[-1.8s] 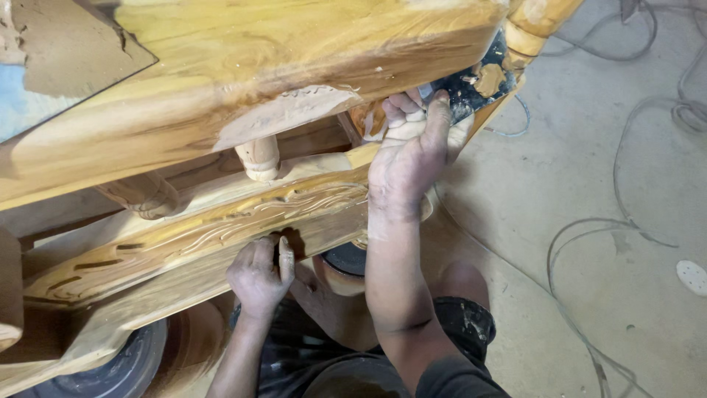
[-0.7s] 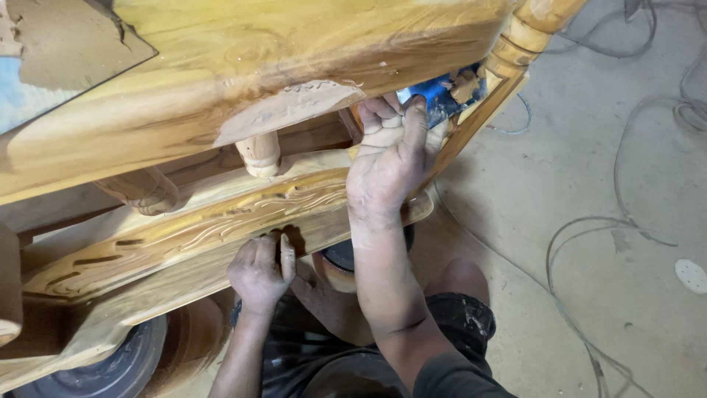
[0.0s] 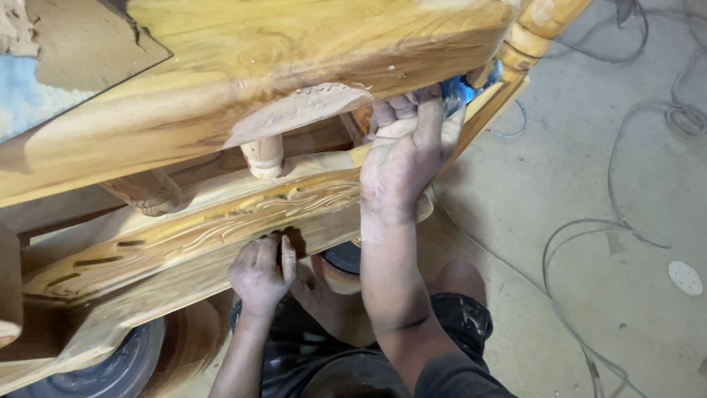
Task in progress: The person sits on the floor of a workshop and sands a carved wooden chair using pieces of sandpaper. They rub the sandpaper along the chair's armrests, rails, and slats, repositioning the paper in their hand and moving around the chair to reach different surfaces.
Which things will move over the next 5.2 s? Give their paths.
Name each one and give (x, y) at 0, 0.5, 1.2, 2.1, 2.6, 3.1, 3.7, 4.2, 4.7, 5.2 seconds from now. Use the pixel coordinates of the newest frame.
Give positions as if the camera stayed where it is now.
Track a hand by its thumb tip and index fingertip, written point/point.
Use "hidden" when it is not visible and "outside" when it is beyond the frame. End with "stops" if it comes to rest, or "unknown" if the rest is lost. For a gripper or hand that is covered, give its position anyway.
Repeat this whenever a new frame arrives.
blue metal scraper with wood putty: (464, 86) (474, 104) (461, 97) (476, 93) (478, 85) (475, 82) (488, 72) (373, 219) (365, 270) (391, 295)
left hand: (286, 237)/(277, 236) (290, 245)/(281, 242) (285, 240)/(278, 243) (288, 241)/(279, 239) (288, 242)/(280, 241) (289, 237)/(281, 237) (286, 239)/(281, 239) (310, 248)/(302, 242) (344, 260)/(351, 257) (373, 281)/(380, 279)
right hand: (426, 93)/(438, 70) (452, 107)/(456, 92) (442, 93)/(429, 85) (450, 102)/(442, 87) (453, 84)/(444, 65) (447, 85)/(441, 80) (473, 94)/(460, 73) (374, 239)/(371, 216) (393, 284)/(389, 249) (419, 290)/(411, 266)

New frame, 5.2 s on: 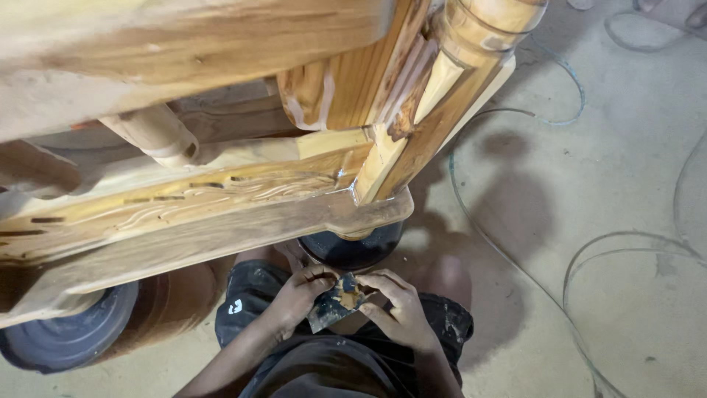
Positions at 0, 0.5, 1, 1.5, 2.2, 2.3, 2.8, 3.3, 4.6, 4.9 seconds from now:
blue metal scraper with wood putty: (337, 302) (364, 297) (368, 301) (358, 293) (300, 280) (295, 271) (305, 232) (313, 231) stops
left hand: (328, 280)/(338, 279) (360, 277)/(366, 278) (361, 282)/(366, 282) (344, 275)/(349, 272) (276, 267)/(283, 265) (270, 257)/(275, 253) (297, 224)/(296, 211) (303, 222)/(301, 212) stops
right hand: (360, 306)/(359, 277) (390, 300)/(386, 281) (392, 301)/(391, 285) (419, 240)/(421, 227) (428, 189)/(416, 169) (431, 190)/(416, 171) (432, 190)/(414, 173) (439, 219)/(437, 215) (398, 198)/(393, 182) (394, 203)/(386, 187)

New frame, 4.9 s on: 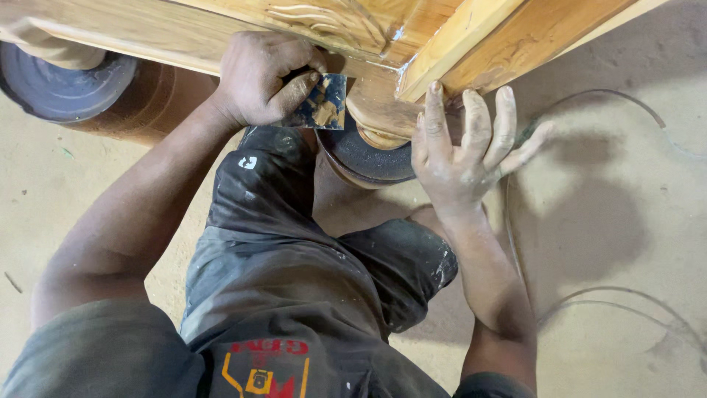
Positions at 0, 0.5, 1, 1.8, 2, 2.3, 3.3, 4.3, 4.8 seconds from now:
blue metal scraper with wood putty: (318, 102) (320, 106) (324, 107) (332, 114) (335, 112) (347, 106) (347, 101) (347, 104) (339, 106)
left hand: (312, 83)/(314, 68) (315, 85)/(312, 75) (319, 86)/(316, 79) (331, 86)/(326, 81) (332, 85)/(327, 80) (342, 77)/(338, 74) (343, 74)/(339, 68) (350, 76)/(331, 74) (339, 79)/(326, 77)
right hand: (430, 119)/(433, 91) (429, 145)/(437, 123) (463, 133)/(458, 117) (541, 98)/(510, 104) (520, 85)/(506, 77) (502, 108)/(516, 63) (492, 104)/(485, 97) (484, 144)/(487, 87) (410, 243)/(400, 233)

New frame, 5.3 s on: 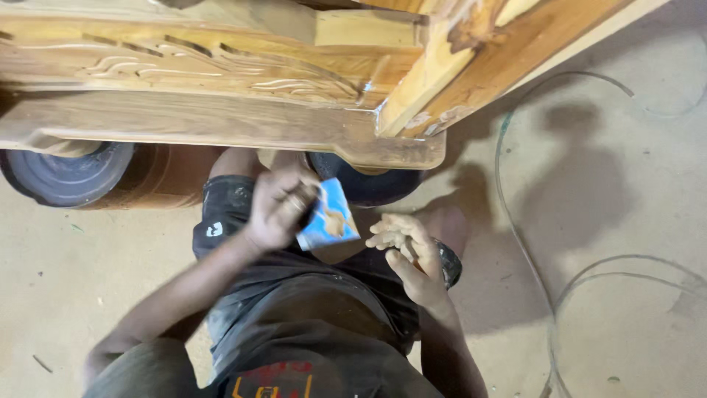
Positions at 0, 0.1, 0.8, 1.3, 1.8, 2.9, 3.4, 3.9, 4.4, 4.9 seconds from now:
blue metal scraper with wood putty: (328, 216) (344, 260) (308, 239) (262, 218) (157, 149) (24, 197) outside outside outside (26, 177)
left hand: (307, 191)/(314, 196) (337, 233)/(346, 236) (301, 219)/(307, 222) (246, 197)/(257, 197) (127, 125)/(139, 119) outside/(13, 174) outside outside outside outside/(5, 163)
right hand: (390, 252)/(387, 224) (378, 263)/(381, 223) (284, 245)/(294, 221) (232, 248)/(234, 192) (264, 127)/(267, 110) (31, 208)/(12, 186) (7, 235)/outside outside outside outside

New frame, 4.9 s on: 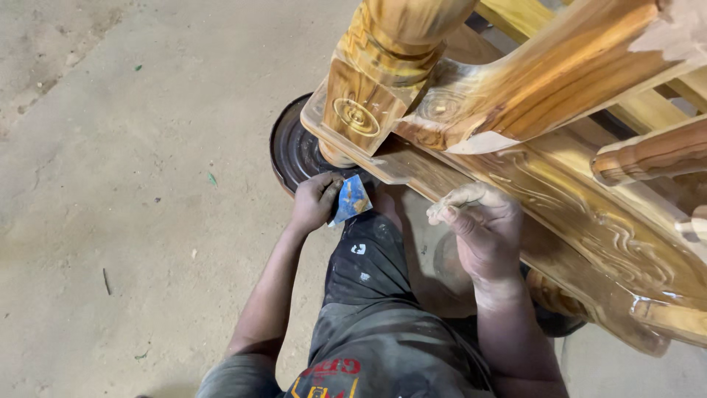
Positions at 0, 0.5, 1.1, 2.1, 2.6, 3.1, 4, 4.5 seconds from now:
blue metal scraper with wood putty: (351, 200) (357, 196) (351, 195) (350, 198) (349, 201) (353, 203) (412, 276) (409, 274)
left hand: (339, 184)/(341, 180) (345, 186)/(346, 181) (342, 186)/(343, 181) (338, 189)/(341, 183) (338, 192)/(340, 185) (342, 191)/(345, 185) (409, 255)/(417, 261) (404, 250)/(411, 254)
right hand: (453, 214)/(453, 205) (390, 160)/(448, 86) (361, 126)/(445, 78) (364, 117)/(428, 75) (351, 165)/(433, 95) (396, 250)/(408, 182) (436, 294)/(442, 273) (439, 298)/(445, 278)

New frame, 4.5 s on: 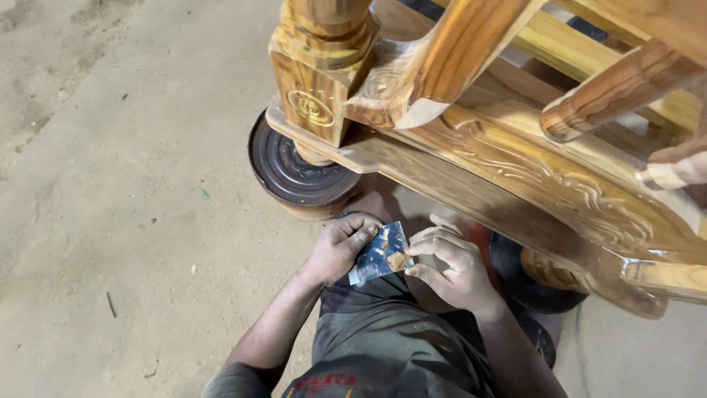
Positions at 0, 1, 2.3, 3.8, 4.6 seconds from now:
blue metal scraper with wood putty: (381, 254) (314, 186) (315, 198) (456, 282) (339, 181)
left hand: (374, 230)/(382, 234) (298, 173)/(306, 175) (307, 176)/(313, 179) (457, 265)/(468, 262) (327, 176)/(326, 166)
right hand: (406, 272)/(412, 251) (317, 125)/(370, 58) (324, 148)/(377, 67) (479, 312)/(490, 286) (540, 214)/(554, 182)

